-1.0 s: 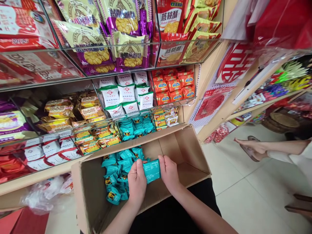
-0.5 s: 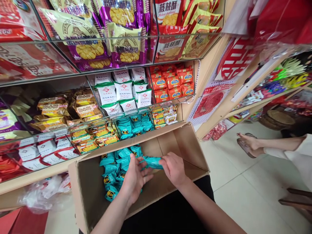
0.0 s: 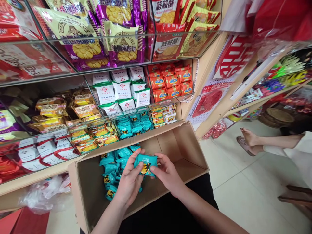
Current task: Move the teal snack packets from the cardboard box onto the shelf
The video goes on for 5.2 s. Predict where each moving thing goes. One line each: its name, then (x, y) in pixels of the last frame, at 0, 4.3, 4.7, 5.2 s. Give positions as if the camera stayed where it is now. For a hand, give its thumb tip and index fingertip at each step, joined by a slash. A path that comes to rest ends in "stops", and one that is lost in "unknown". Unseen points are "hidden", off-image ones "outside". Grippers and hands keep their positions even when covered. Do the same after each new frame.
teal snack packet: hidden (134, 177) (141, 174) (147, 171)
right hand: (153, 166)/(155, 156) (139, 188)/(137, 179) (144, 173)/(143, 171) (152, 156)/(154, 166)

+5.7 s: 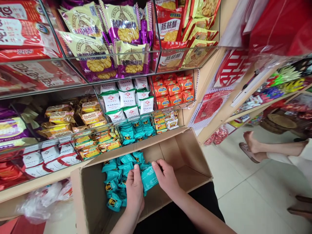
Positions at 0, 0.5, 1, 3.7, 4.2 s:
left hand: (138, 166)/(141, 173) (134, 160)/(139, 169) (147, 170)/(144, 159) unknown
right hand: (154, 163)/(157, 173) (160, 163)/(161, 172) (161, 180)/(159, 168) (170, 174)/(169, 177) (140, 188)/(139, 177)

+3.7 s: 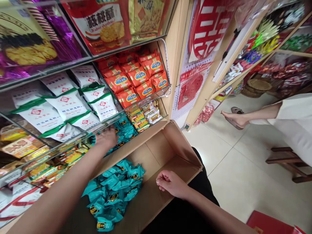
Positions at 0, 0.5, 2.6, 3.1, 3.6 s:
teal snack packet: hidden (135, 177) (133, 190) (135, 193) (134, 193)
right hand: (158, 181)/(157, 184) (130, 202)/(128, 189) (142, 176)/(142, 179) (141, 212)/(141, 210) (142, 193)/(145, 187)

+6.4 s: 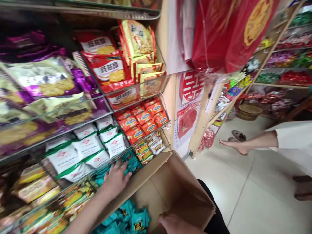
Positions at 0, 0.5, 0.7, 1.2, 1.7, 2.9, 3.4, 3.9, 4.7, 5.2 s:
teal snack packet: hidden (139, 233) outside outside outside outside outside hidden hidden hidden
left hand: (128, 174)/(127, 164) outside outside outside outside outside outside unknown
right hand: outside/(155, 226) outside/(142, 228) outside outside (149, 230)/outside outside outside outside outside (170, 233)/(168, 231)

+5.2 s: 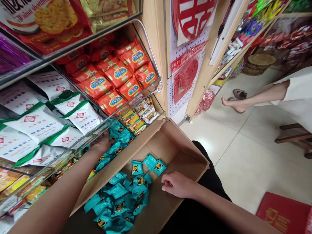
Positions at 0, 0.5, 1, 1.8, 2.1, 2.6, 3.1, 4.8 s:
teal snack packet: (159, 167) (159, 167) (159, 167) (155, 173) (146, 177) (143, 194) (147, 190) (145, 187)
right hand: (163, 188)/(162, 185) (163, 187)/(162, 185) (163, 187)/(162, 185) (159, 181)/(155, 171) (144, 188)/(146, 182) (139, 193)/(145, 200) (148, 179)/(152, 188) (143, 195)/(151, 188)

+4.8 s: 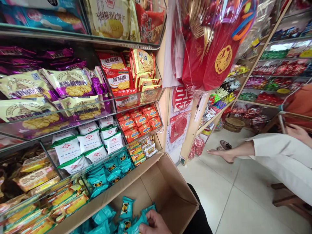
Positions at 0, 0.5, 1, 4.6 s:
teal snack packet: (138, 226) (124, 218) (108, 210) hidden
teal snack packet: (150, 209) (150, 209) (150, 209) (143, 223)

